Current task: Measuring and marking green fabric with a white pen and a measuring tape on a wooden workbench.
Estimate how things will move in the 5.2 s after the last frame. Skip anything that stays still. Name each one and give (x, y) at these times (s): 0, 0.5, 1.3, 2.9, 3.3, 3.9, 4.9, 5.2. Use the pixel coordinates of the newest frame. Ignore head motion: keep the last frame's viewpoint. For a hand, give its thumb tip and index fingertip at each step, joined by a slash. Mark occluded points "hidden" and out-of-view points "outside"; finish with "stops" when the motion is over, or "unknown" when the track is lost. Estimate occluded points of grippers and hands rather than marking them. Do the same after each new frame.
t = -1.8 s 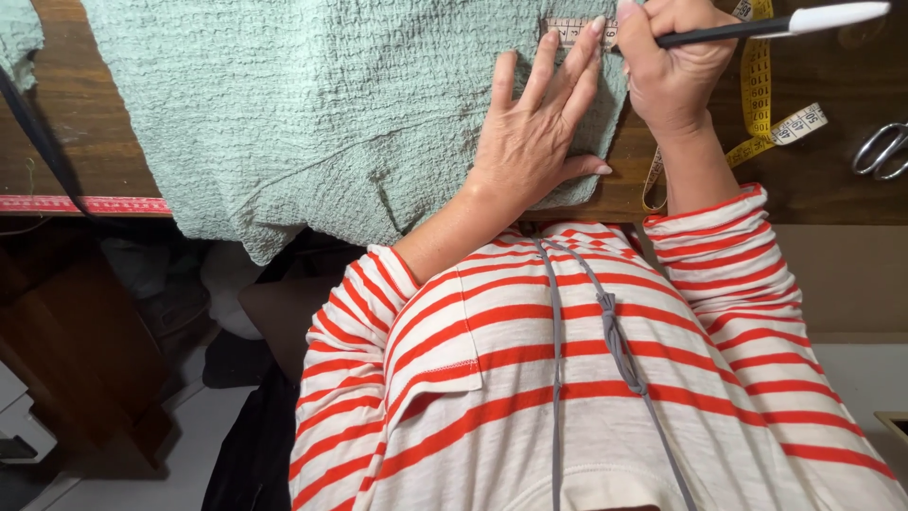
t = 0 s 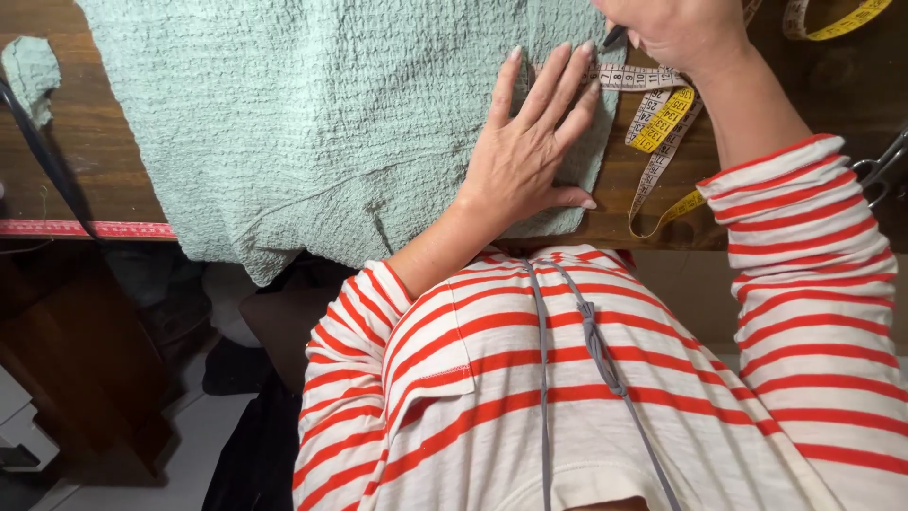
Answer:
mint green crinkled fabric: (348, 125) (348, 125) (368, 131) (340, 125) (336, 121) (319, 97) (308, 65) (308, 65)
black pen with white cap: hidden hidden (639, 110) (594, 272) (586, 89) hidden (634, 100) (584, 41)
yellow and white measuring tape: (664, 116) (665, 103) (755, 121) (748, 148) (748, 148) (748, 148) (768, 85) (754, 67)
left hand: (587, 208)/(599, 83) (588, 207)/(598, 76) (461, 179)/(400, 97) (209, 98)/(179, 76) (303, 71)/(279, 76) (556, 108)/(549, 18) (586, 17)/outside (529, 68)/outside

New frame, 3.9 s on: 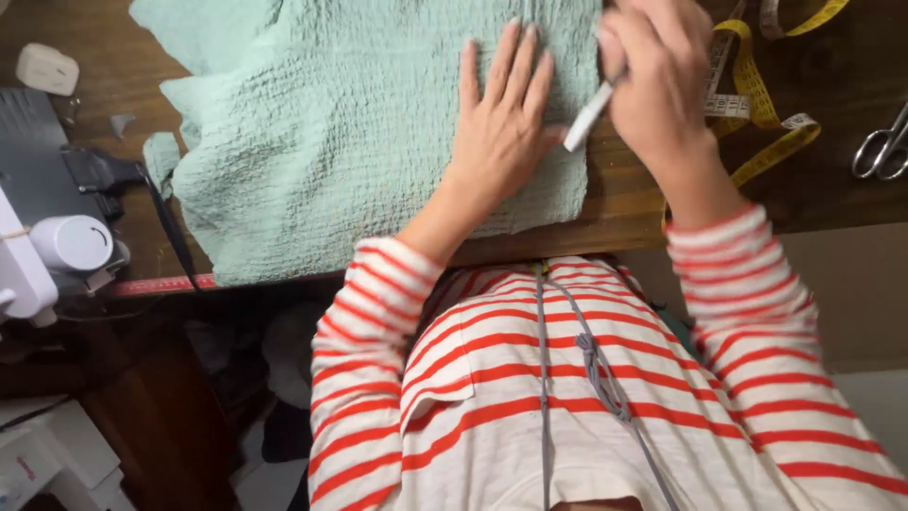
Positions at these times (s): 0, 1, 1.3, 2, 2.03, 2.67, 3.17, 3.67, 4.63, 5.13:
mint green crinkled fabric: (372, 135) (362, 107) stops
black pen with white cap: hidden (637, 97) (585, 60) (558, 93) (557, 93) (597, 69) outside outside hidden hidden
yellow and white measuring tape: (752, 92) (744, 52) (730, 43) (717, 37) (716, 37) (725, 48) (729, 65) (719, 54) (712, 45) (717, 44)
left hand: (569, 119)/(552, 46) (583, 44)/outside (541, 93)/(522, 19) (539, 106)/(533, 66) (554, 115)/(538, 65) (585, 150)/(554, 51) (595, 157)/(580, 60) (599, 150)/(574, 54) (600, 150)/(583, 54) (601, 148)/(585, 52)

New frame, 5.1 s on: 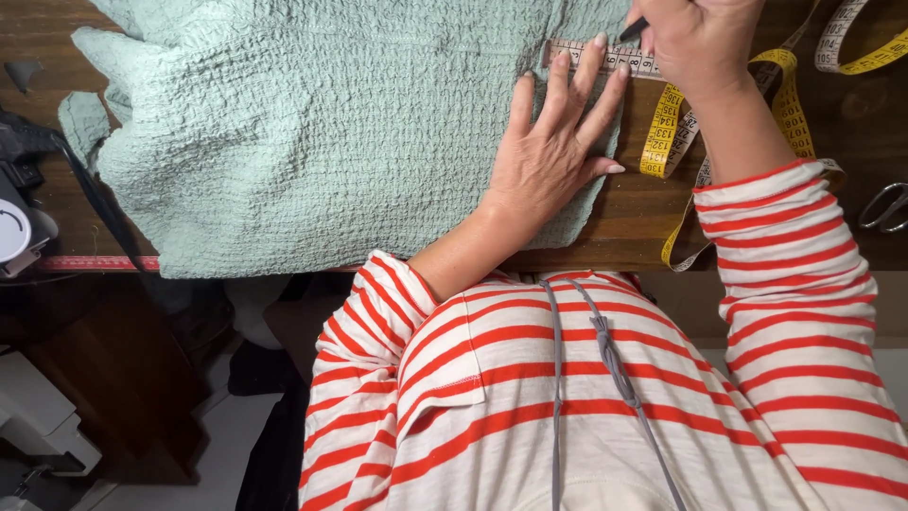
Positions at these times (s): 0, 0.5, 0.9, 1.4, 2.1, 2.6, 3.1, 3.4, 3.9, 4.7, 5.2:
black pen with white cap: hidden hidden (709, 148) (675, 160) (677, 173) (672, 174) (648, 125) (638, 69) (666, 26) (712, 61) (642, 138)
yellow and white measuring tape: (787, 106) (786, 113) (777, 117) (779, 118) (779, 122) (779, 123) (788, 133) (785, 118) (794, 75) (705, 129) (776, 147)
left hand: (618, 171)/(625, 68) (617, 171)/(624, 68) (605, 170)/(602, 66) (614, 149)/(604, 62) (622, 156)/(601, 63) (620, 158)/(602, 64) (613, 175)/(610, 71) (612, 171)/(597, 89) (612, 191)/(592, 116) (581, 138)/(570, 38) (543, 223)/(518, 193)

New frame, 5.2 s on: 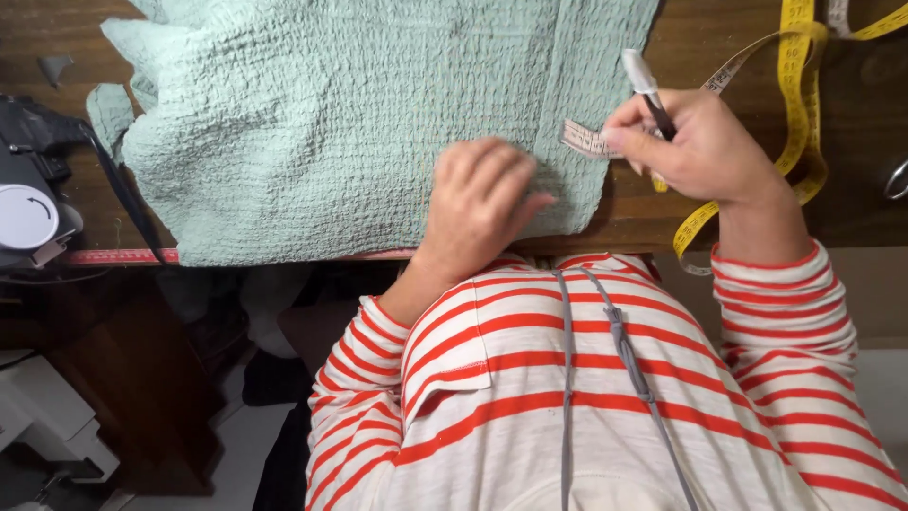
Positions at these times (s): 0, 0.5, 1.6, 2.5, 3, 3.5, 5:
black pen with white cap: (654, 102) (607, 140) (676, 109) (674, 116) (664, 110) (710, 174) (705, 172)
yellow and white measuring tape: (794, 99) (775, 166) (780, 162) (769, 174) (766, 176) (751, 183) (747, 183)
left hand: (555, 194)/(529, 163) (564, 231)/(555, 192) (600, 245)/(590, 161) (608, 243)/(597, 159) (605, 243)/(598, 161) (605, 250)/(601, 167) (601, 253)/(601, 170)
right hand: (608, 142)/(609, 154) (593, 151)/(605, 169) (624, 87)/(633, 120) (625, 79)/(634, 125) (638, 74)/(635, 98) (632, 129)/(634, 160) (622, 129)/(626, 163)

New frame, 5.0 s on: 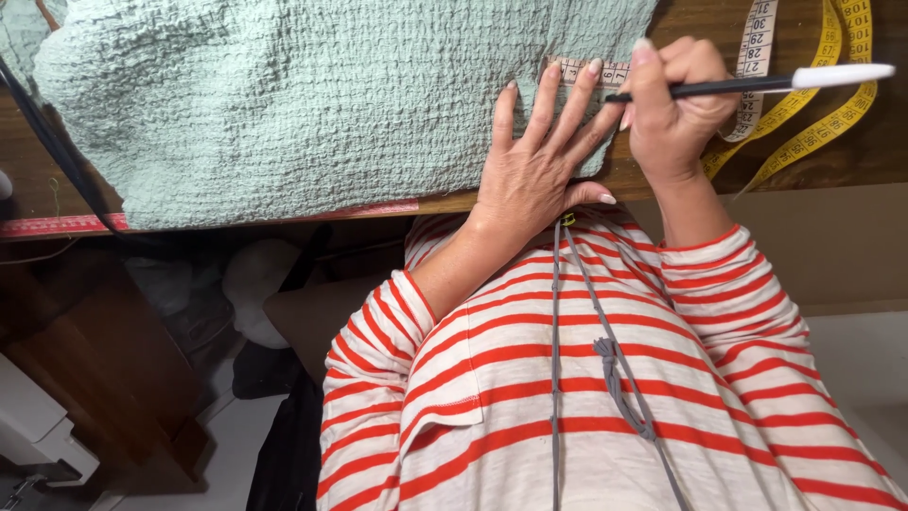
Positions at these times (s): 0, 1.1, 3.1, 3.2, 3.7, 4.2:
mint green crinkled fabric: (326, 106) (326, 106) (426, 52) (446, 50) (436, 21) (420, 34)
black pen with white cap: (752, 85) (786, 53) hidden outside outside (745, 58)
yellow and white measuring tape: (794, 102) (734, 65) outside outside outside outside
left hand: (620, 201)/(623, 99) (340, 195)/(212, 125) outside outside (619, 46)/outside (624, 94)/outside
right hand: (651, 40)/(655, 84) outside/(859, 4) outside outside outside (704, 108)/(730, 73)

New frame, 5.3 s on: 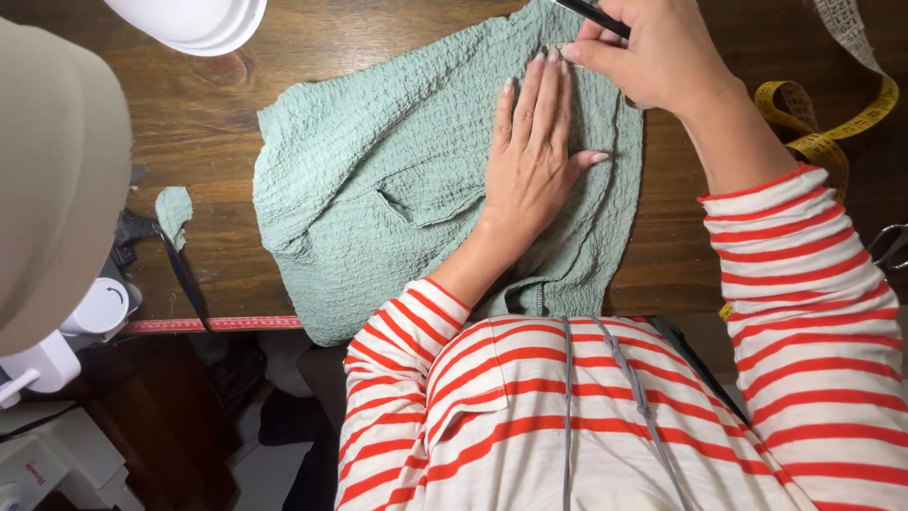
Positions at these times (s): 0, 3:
black pen with white cap: (596, 17) (695, 4)
yellow and white measuring tape: (809, 135) (773, 122)
left hand: (610, 151)/(564, 68) (622, 147)/(592, 48)
right hand: (569, 47)/(589, 49) outside/(644, 27)

